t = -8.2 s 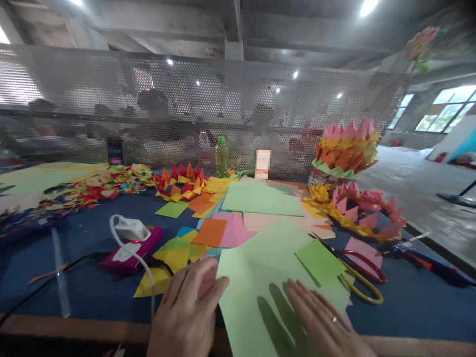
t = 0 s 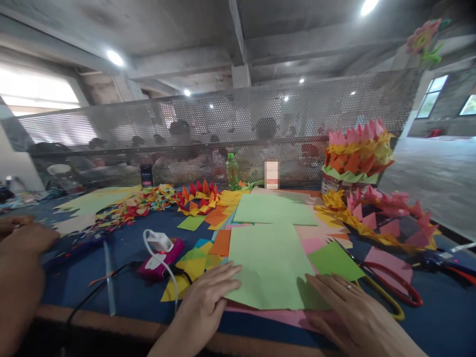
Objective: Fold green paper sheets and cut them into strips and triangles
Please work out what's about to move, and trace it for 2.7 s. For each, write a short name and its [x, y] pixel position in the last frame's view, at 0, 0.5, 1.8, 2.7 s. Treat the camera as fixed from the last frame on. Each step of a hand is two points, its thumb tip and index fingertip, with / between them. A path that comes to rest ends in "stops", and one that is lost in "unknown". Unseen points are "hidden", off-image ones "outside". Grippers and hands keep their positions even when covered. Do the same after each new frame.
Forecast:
large pale green paper sheet: [268, 266] [276, 278] [281, 315] [282, 318]
left hand: [215, 296]/[244, 284] [215, 264]/[224, 254] [224, 286]/[243, 262] [225, 301]/[238, 305]
right hand: [316, 315]/[307, 278] [337, 271]/[316, 256] [323, 299]/[306, 292] [328, 313]/[310, 302]

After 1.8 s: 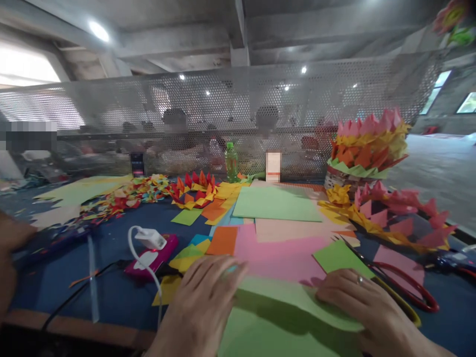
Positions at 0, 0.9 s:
left hand: [225, 291]/[247, 265] [226, 308]/[241, 311]
right hand: [336, 306]/[317, 298] [341, 321]/[321, 309]

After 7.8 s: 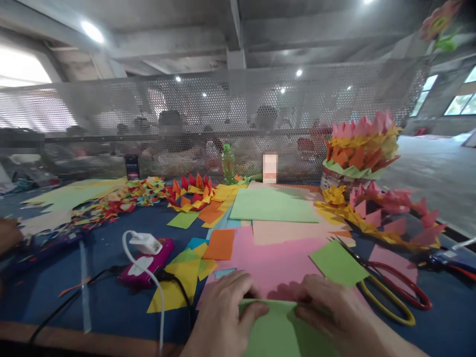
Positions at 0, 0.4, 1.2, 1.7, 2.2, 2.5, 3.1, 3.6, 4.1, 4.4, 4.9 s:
large pale green paper sheet: [279, 330] [278, 315] [281, 284] [283, 284] [288, 288] [294, 293] [296, 299] [293, 293] [291, 291] [291, 292] [301, 313]
left hand: [259, 302]/[257, 306] [268, 285]/[268, 290] [247, 248]/[253, 248] [249, 245]/[252, 240] [254, 247]/[253, 244] [267, 254]/[266, 255] [278, 254]/[276, 263] [269, 252]/[262, 268] [266, 251]/[258, 266] [266, 252]/[259, 268] [275, 263]/[269, 274]
right hand: [300, 306]/[301, 314] [300, 280]/[300, 287] [297, 249]/[298, 255] [293, 248]/[296, 254] [297, 248]/[297, 252] [297, 248]/[297, 253] [278, 259]/[283, 258] [303, 247]/[299, 240] [303, 242]/[302, 245] [304, 242]/[304, 247] [288, 265]/[291, 269]

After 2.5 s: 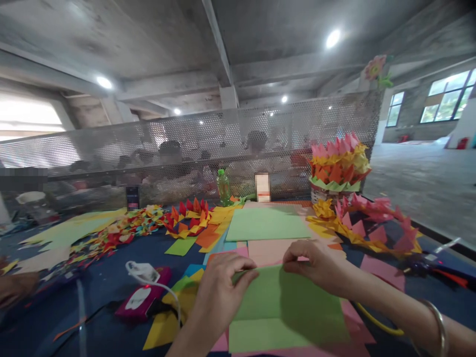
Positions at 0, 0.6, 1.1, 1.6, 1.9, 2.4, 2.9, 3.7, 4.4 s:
large pale green paper sheet: [284, 309] [286, 315] [283, 309] [282, 308] [281, 309] [290, 329] [272, 327] [281, 323] [298, 316]
left hand: [257, 272]/[257, 273] [267, 272]/[267, 281] [258, 270]/[254, 287] [256, 270]/[250, 286] [256, 270]/[251, 288] [264, 280]/[261, 292] [247, 281]/[241, 299] [226, 283]/[215, 306] [225, 311]/[246, 282]
right hand: [285, 264]/[286, 269] [268, 276]/[273, 275] [289, 262]/[287, 256] [290, 258]/[291, 261] [291, 257]/[293, 263] [277, 282]/[280, 285] [300, 275]/[309, 283] [311, 268]/[329, 279] [319, 252]/[335, 267]

